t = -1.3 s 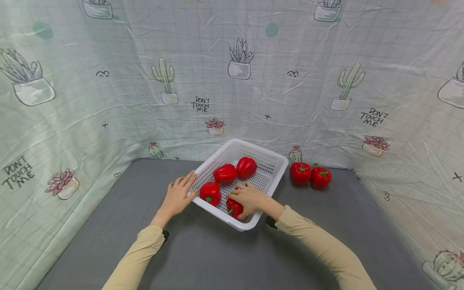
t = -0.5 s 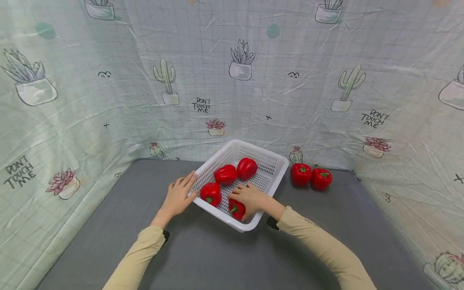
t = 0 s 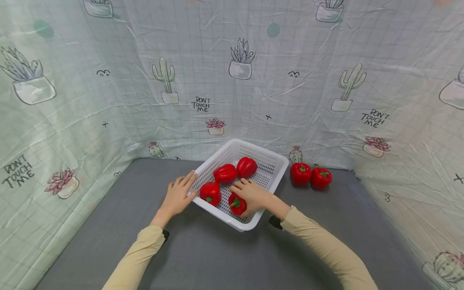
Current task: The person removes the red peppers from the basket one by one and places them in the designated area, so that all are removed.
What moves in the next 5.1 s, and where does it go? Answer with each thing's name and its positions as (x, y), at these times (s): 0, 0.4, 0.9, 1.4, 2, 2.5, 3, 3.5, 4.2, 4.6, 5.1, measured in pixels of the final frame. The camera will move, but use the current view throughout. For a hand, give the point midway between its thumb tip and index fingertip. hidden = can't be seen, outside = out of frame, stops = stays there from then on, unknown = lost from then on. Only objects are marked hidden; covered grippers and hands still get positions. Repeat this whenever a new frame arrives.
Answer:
red bell pepper: (238, 203) (241, 198) (246, 199) (258, 198) (276, 199) (291, 200) (302, 199) (305, 196) (305, 191) stops
right hand: (234, 204) (237, 200) (241, 201) (253, 201) (272, 200) (288, 202) (298, 200) (301, 196) (302, 190) stops

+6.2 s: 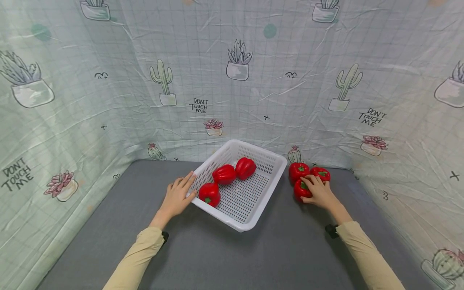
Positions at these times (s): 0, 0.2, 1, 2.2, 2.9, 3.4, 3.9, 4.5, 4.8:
right hand: (300, 188) (300, 188) (287, 173) (247, 151) (225, 145) (221, 158) (221, 170) (224, 174) (224, 174)

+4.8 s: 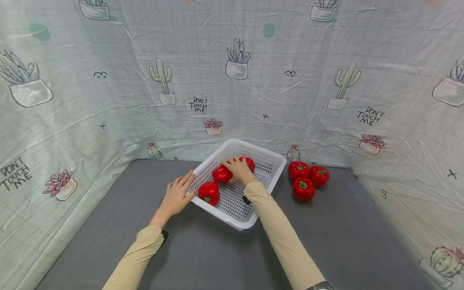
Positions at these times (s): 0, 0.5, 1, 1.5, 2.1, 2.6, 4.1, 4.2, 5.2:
red bell pepper: (223, 174) (222, 174) (221, 171) (220, 169) (219, 166) (226, 166) (253, 179) (256, 180) (286, 191)
right hand: (223, 173) (222, 173) (221, 170) (220, 167) (218, 166) (227, 165) (251, 180) (255, 182) (283, 194)

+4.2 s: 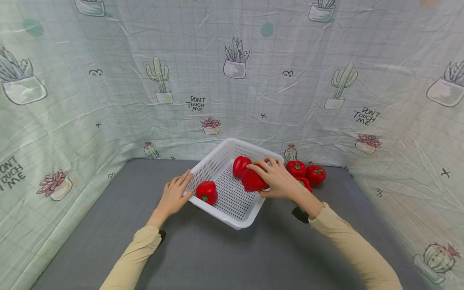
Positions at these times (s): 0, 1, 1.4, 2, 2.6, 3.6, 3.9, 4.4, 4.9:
red bell pepper: (254, 180) (284, 191) (296, 192) (315, 192) (326, 188) (322, 188) stops
right hand: (253, 181) (281, 193) (293, 194) (311, 193) (324, 189) (320, 188) (319, 188) stops

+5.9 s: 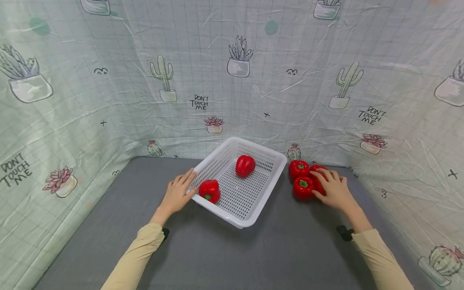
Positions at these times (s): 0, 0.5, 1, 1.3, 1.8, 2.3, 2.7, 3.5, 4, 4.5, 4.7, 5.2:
right hand: (311, 183) (297, 174) (276, 166) (261, 159) (242, 146) (238, 140) (238, 143) (240, 157) (239, 160) (235, 162) (234, 164) (233, 166)

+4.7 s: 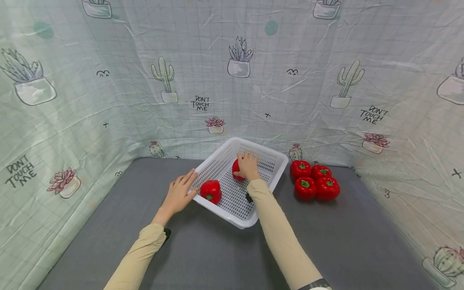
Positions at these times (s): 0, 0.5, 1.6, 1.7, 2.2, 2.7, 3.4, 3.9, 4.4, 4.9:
red bell pepper: (240, 169) (239, 170) (234, 162) (234, 161) (235, 161) (240, 160) (248, 167) (262, 176) (280, 192) (295, 200)
right hand: (235, 164) (234, 166) (228, 157) (227, 156) (229, 157) (234, 157) (240, 168) (255, 177) (272, 193) (289, 203)

